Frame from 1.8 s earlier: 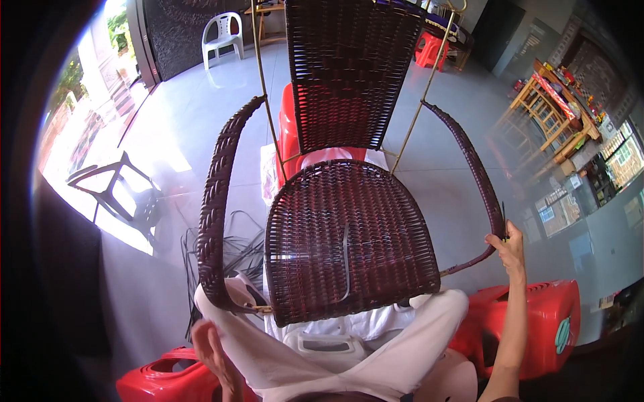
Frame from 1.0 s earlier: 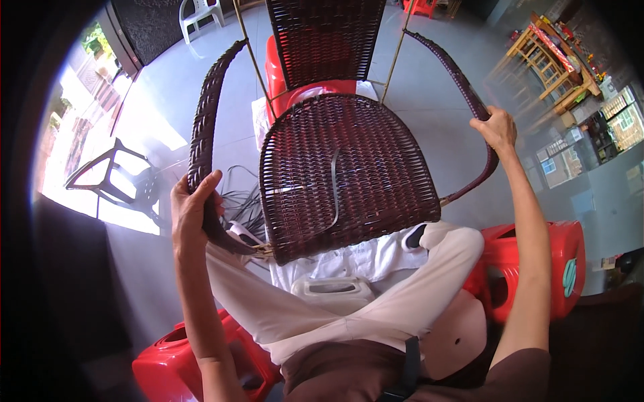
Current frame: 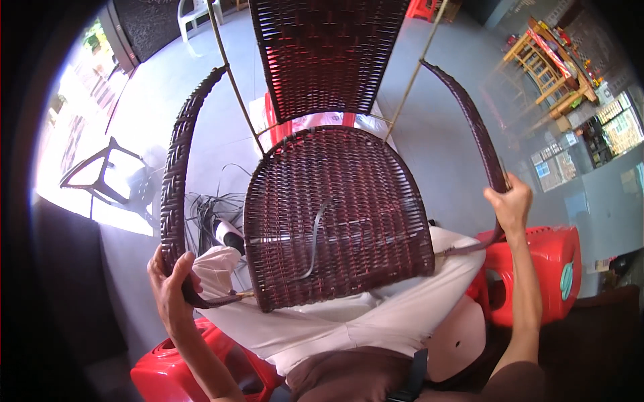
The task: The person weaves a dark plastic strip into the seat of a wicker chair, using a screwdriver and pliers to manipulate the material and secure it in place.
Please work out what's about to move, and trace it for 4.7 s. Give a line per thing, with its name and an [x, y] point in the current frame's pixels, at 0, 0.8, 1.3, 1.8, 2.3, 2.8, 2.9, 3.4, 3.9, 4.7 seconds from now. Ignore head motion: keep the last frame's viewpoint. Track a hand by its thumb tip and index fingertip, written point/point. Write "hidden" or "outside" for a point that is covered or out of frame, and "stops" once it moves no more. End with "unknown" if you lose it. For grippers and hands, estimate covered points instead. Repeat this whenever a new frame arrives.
dark plastic weaving strip: [314, 241] [310, 240] [299, 174] [305, 150] [329, 241] [328, 243] [328, 244] [328, 244] [325, 242] [337, 217]
yellow and black screwdriver: [507, 181] [503, 184] [502, 184] [500, 186] [418, 236] [347, 215] stops
left hand: [185, 251]/[181, 254] [317, 211]/[321, 189] [311, 189]/[311, 185] [283, 128]/[295, 132] [313, 277]/[319, 284] [313, 277]/[319, 285] [312, 277]/[319, 285] [311, 277]/[317, 285] [306, 269]/[313, 278] [325, 196]/[331, 206]
right hand: [491, 184]/[497, 184] [486, 190]/[496, 190] [485, 189]/[496, 188] [485, 190]/[497, 185] [419, 232]/[420, 224] [354, 230]/[353, 212] [353, 231]/[352, 215] [354, 229]/[352, 215] [351, 233]/[350, 214] [353, 237]/[349, 215]

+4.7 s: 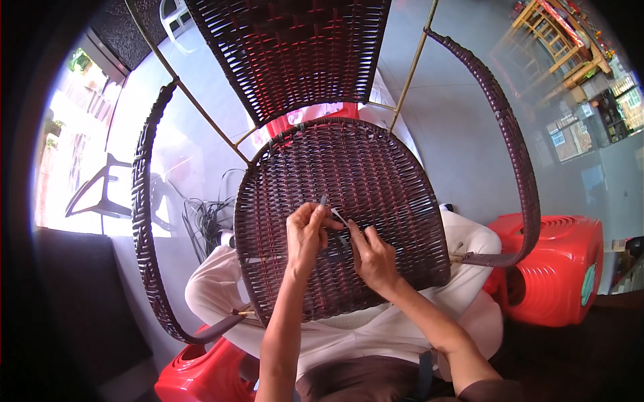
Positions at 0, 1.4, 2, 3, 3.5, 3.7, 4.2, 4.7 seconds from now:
dark plastic weaving strip: [336, 229] [351, 228] [351, 226] [352, 207] [339, 223] stops
yellow and black screwdriver: [348, 225] [351, 226] [351, 227] [370, 191] [356, 226] [361, 215] [354, 222] [353, 222]
left hand: [323, 203]/[331, 212] [325, 215]/[335, 224] stops
right hand: [359, 244]/[353, 220] [358, 242]/[354, 221] [362, 245]/[354, 222] [351, 192]/[361, 200] [348, 234]/[353, 232] [353, 223]/[359, 214] [360, 231]/[355, 216] [357, 234]/[351, 217]

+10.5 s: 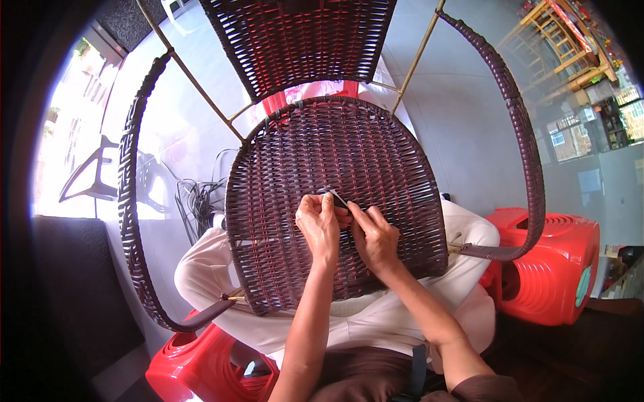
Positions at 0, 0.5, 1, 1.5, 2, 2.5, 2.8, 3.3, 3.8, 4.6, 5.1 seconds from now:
left hand: [327, 192]/[331, 201] [328, 191]/[332, 201] [328, 191]/[332, 200] [329, 189]/[331, 200] [326, 193]/[331, 200] [328, 198]/[335, 204] [327, 197]/[333, 204] [331, 199]/[323, 185] stops
right hand: [356, 220]/[352, 201] [358, 208]/[351, 194] [355, 208]/[350, 193] [355, 217]/[348, 195] [353, 216]/[350, 196] [355, 215]/[350, 198] [358, 206]/[356, 192] [355, 200]/[353, 193] [353, 207]/[350, 190] stops

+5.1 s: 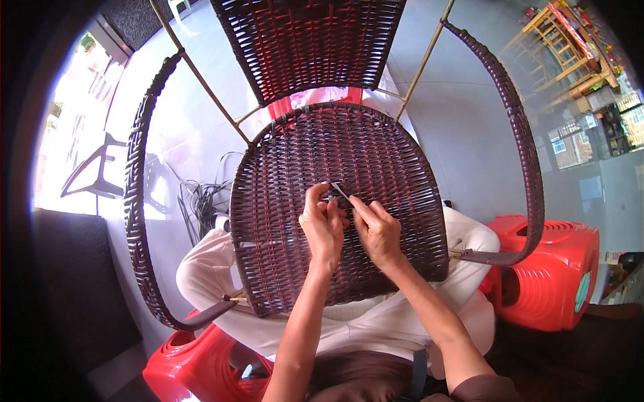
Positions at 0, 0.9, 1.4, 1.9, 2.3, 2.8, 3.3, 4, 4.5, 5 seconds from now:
yellow and black screwdriver: [350, 200] [349, 192] [348, 192] [347, 194] [347, 195] [346, 196] [349, 188] stops
left hand: [332, 200]/[327, 188] [333, 198]/[325, 181] [333, 199]/[326, 181] [334, 200]/[328, 181] [329, 196]/[320, 185] [332, 194]/[321, 186] [333, 199]/[323, 179] [333, 200]/[324, 176] [330, 195]/[319, 186] [328, 193]/[321, 188]
right hand: [356, 211]/[354, 195] [360, 200]/[357, 190] [356, 203]/[350, 189] [354, 207]/[349, 189] [354, 207]/[349, 189] [354, 208]/[351, 191] [357, 195]/[356, 187] [354, 198]/[350, 183] stops

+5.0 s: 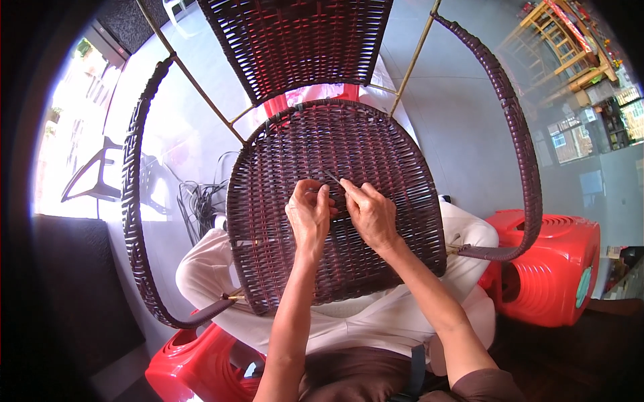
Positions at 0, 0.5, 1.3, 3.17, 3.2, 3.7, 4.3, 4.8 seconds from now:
dark plastic weaving strip: [335, 194] [334, 199] [336, 199] [323, 186] [323, 185] [322, 188] [323, 190] [325, 194]
yellow and black screwdriver: [341, 184] [341, 183] [342, 185] [386, 188] [388, 189] [389, 208] stops
left hand: [325, 190]/[318, 185] [326, 204]/[324, 204] [321, 195]/[323, 201] [307, 142]/[305, 140] [308, 138]/[305, 137] [319, 137]/[315, 132] [320, 214]/[313, 212] [312, 200]/[314, 202]
right hand: [348, 194]/[345, 179] [351, 191]/[347, 177] [349, 193]/[345, 179] [385, 200]/[388, 185] [386, 202]/[389, 185] [322, 165]/[326, 159] [346, 201]/[342, 187] [338, 216]/[334, 209]

